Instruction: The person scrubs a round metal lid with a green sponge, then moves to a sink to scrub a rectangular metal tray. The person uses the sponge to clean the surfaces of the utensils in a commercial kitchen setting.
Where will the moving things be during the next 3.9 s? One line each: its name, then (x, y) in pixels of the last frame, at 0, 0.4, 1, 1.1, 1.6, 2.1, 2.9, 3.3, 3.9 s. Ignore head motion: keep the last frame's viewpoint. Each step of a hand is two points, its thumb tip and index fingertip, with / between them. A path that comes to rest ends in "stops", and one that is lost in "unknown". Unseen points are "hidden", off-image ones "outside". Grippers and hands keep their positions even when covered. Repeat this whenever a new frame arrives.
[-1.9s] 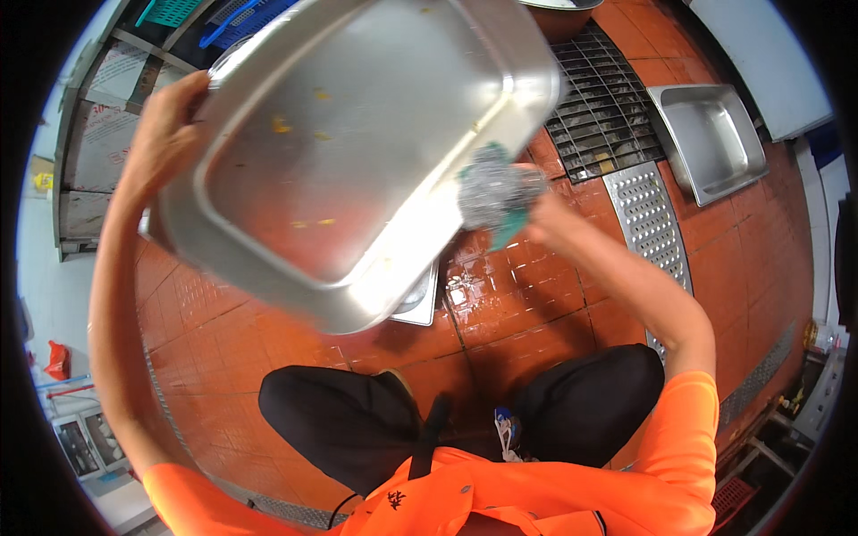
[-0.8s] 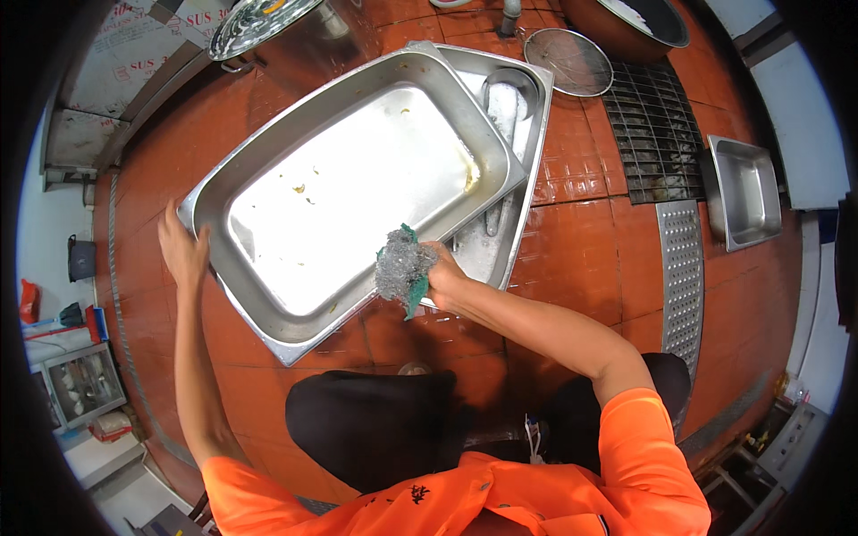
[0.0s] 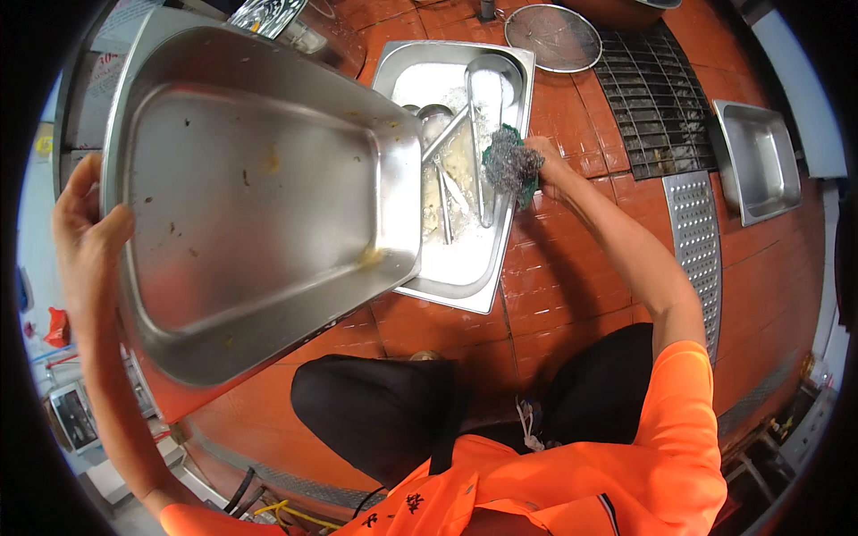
large rectangular steel tray: (261, 208) (294, 203) (246, 216) (261, 218) (296, 218) (302, 228) (243, 213) (295, 210) (315, 233)
green scouring pad with steel wool: (511, 166) (465, 256) (436, 175) (413, 186) (249, 276) (237, 261) (499, 169) (273, 315) (311, 340)
left hand: (119, 226)/(126, 178) (136, 227)/(140, 193) (112, 260)/(107, 218) (122, 251)/(122, 213) (193, 268)/(186, 243) (217, 294)/(212, 273) (176, 230)/(174, 214) (211, 244)/(204, 234) (199, 263)/(190, 253)
right hand: (506, 149)/(502, 156) (456, 262)/(457, 252) (450, 182)/(449, 176) (450, 200)/(450, 194) (265, 237)/(246, 224) (252, 234)/(231, 225) (503, 167)/(492, 150) (304, 310)/(284, 302) (342, 329)/(326, 319)

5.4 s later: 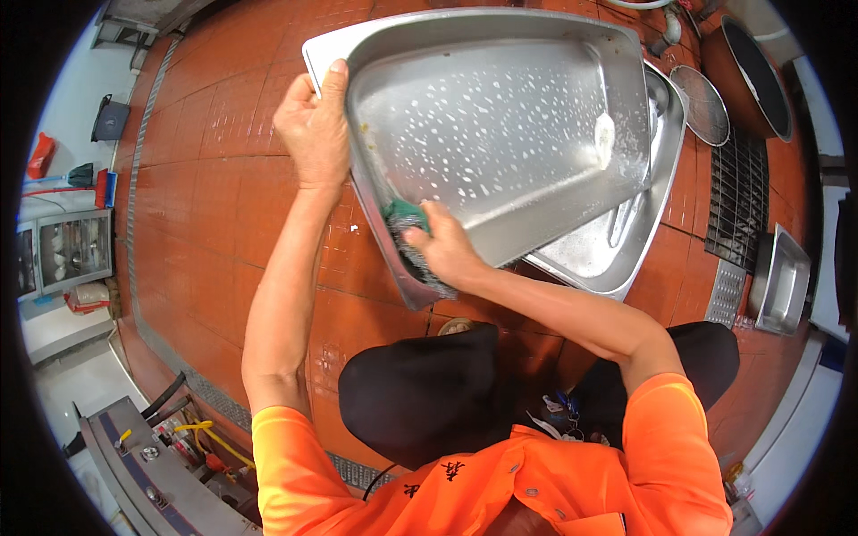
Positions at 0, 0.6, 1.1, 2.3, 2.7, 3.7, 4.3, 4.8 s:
large rectangular steel tray: (483, 141) (488, 135) (481, 152) (485, 146) (469, 64) (761, 120) (720, 119) (727, 125)
green scouring pad with steel wool: (409, 234) (358, 96) (503, 23) (515, 137) (561, 116) (561, 241) (597, 158) (593, 158)
left hand: (338, 67)/(343, 84) (319, 112)/(347, 113) (345, 170)/(345, 148) (341, 160)/(342, 134) outside unknown
right hand: (404, 219)/(409, 203) (360, 99)/(365, 72) (522, 33)/(510, 7) (531, 149)/(524, 132) (570, 117)/(563, 109) (570, 231)/(569, 219) (591, 152)/(587, 143) (592, 170)/(586, 165)

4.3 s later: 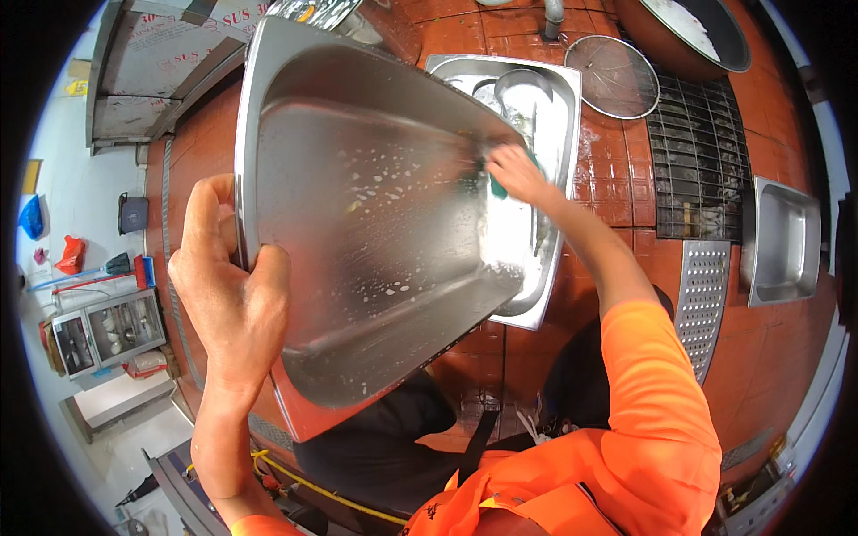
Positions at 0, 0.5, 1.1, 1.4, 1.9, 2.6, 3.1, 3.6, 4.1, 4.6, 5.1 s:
large rectangular steel tray: (369, 221) (360, 233) (352, 234) (358, 220) (369, 220) (380, 225) (366, 221) (367, 243) (377, 243) (364, 233) (350, 236)
green scouring pad with steel wool: (497, 182) (505, 179) (486, 269) (428, 127) (476, 223) (477, 122) (481, 208) (487, 233) (522, 112) (532, 128) (332, 184)
left hand: (247, 246)/(245, 198) (257, 231)/(253, 180) (247, 240)/(241, 198) (250, 236)/(246, 184) (245, 231)/(243, 187) (248, 243)/(250, 188) (248, 234)/(246, 193) (248, 254)/(245, 209) (237, 286)/(234, 237) (241, 279)/(238, 231) (246, 273)/(241, 227)
right hand: (490, 179)/(482, 172) (508, 190)/(499, 187) (492, 254)/(487, 253) (433, 170)/(430, 167) (487, 218)/(478, 208) (493, 128)/(491, 102) (496, 205)/(493, 199) (500, 231)/(489, 221) (525, 124)/(529, 113) (545, 133)/(541, 126) (351, 183)/(353, 168)

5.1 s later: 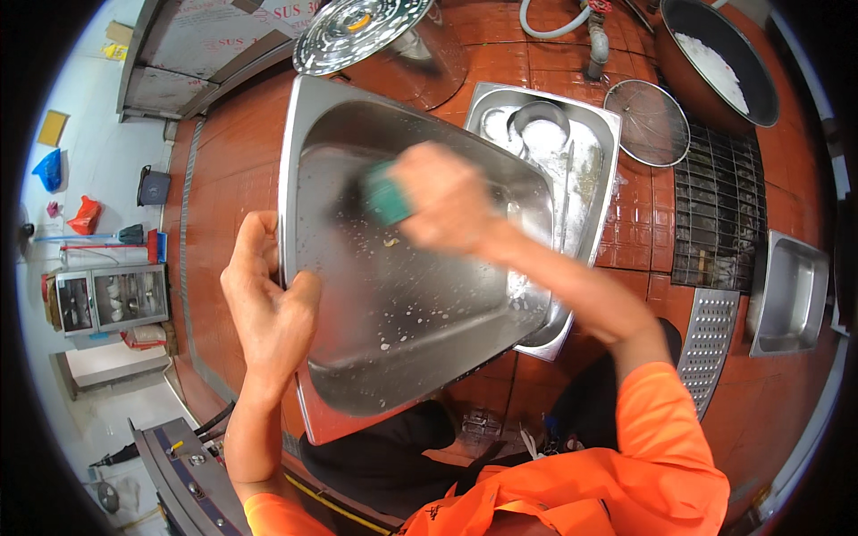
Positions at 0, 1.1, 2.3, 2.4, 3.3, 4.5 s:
large rectangular steel tray: (409, 255) (387, 260) (398, 259) (403, 260) (409, 286) (413, 265)
green scouring pad with steel wool: (386, 194) (469, 202) (498, 296) (502, 296) (462, 325) (543, 223)
left hand: (295, 273)/(297, 227) (280, 248)/(281, 209) (287, 244)/(290, 197) (289, 244)/(293, 197) (308, 243)/(317, 195) (307, 232)/(321, 186)
right hand: (406, 197)/(409, 183) (465, 214)/(465, 198) (510, 305)/(509, 285) (512, 301)/(512, 282) (461, 334)/(460, 316) (552, 230)/(541, 223)

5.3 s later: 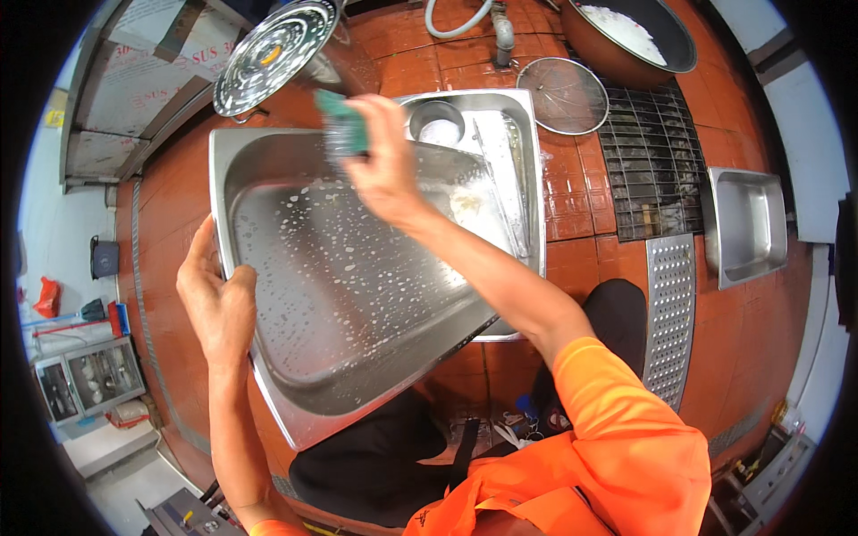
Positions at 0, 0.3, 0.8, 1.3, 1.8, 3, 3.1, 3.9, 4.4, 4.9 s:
large rectangular steel tray: (355, 275) (352, 280) (352, 273) (348, 259) (353, 265) (355, 296) (352, 302) (354, 305) (349, 282) (338, 268)
green scouring pad with steel wool: (342, 127) (407, 144) (264, 151) (293, 395) (355, 283) (506, 225) (503, 257) (393, 345) (487, 295) (420, 159)
left hand: (237, 273)/(221, 214) (228, 289)/(215, 232) (245, 270)/(222, 218) (199, 240)/(222, 210) (248, 271)/(228, 202) (237, 323)/(216, 283) (235, 325)/(216, 282) (242, 315)/(222, 272) (244, 325)/(219, 277) (247, 315)/(249, 295)
right hand: (350, 157)/(356, 115) (427, 156)/(415, 129) (308, 155)/(275, 125) (300, 394)/(265, 377) (383, 276)/(358, 258) (508, 232)/(508, 219) (513, 263)/(513, 254) (407, 357)/(410, 349) (500, 294)/(482, 287) (423, 174)/(416, 155)

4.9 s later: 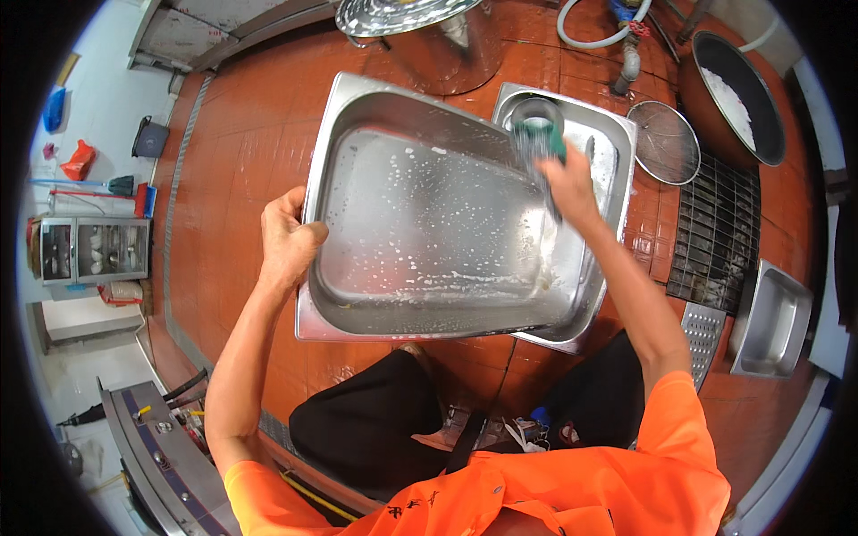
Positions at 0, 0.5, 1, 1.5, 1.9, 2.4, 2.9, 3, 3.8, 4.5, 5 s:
large rectangular steel tray: (432, 217) (543, 174) (674, 178) (643, 224) (518, 202) (451, 186) (444, 184) (434, 185) (440, 220) (425, 232) (437, 239)
green scouring pad with steel wool: (539, 147) (655, 107) (742, 169) (731, 269) (559, 255) (580, 137) (562, 170) (574, 162) (359, 211) (531, 219) (565, 159)
left hand: (316, 231)/(327, 211) (315, 226)/(304, 244) (399, 101)/(420, 98) (582, 19)/outside (378, 116)/(391, 89) (271, 152)/(280, 186) (268, 174)/(287, 196) (272, 178)/(292, 197) (274, 211)/(300, 224) (279, 223)/(305, 235) (293, 244)/(317, 250)
right hand: (539, 162)/(536, 142) (658, 103)/(641, 85) (746, 163)/(738, 138) (716, 287)/(750, 224) (522, 271)/(589, 215) (584, 154)/(589, 136) (561, 173)/(562, 160) (570, 171)/(574, 157) (395, 236)/(418, 167) (520, 231)/(547, 203) (552, 167)/(558, 157)

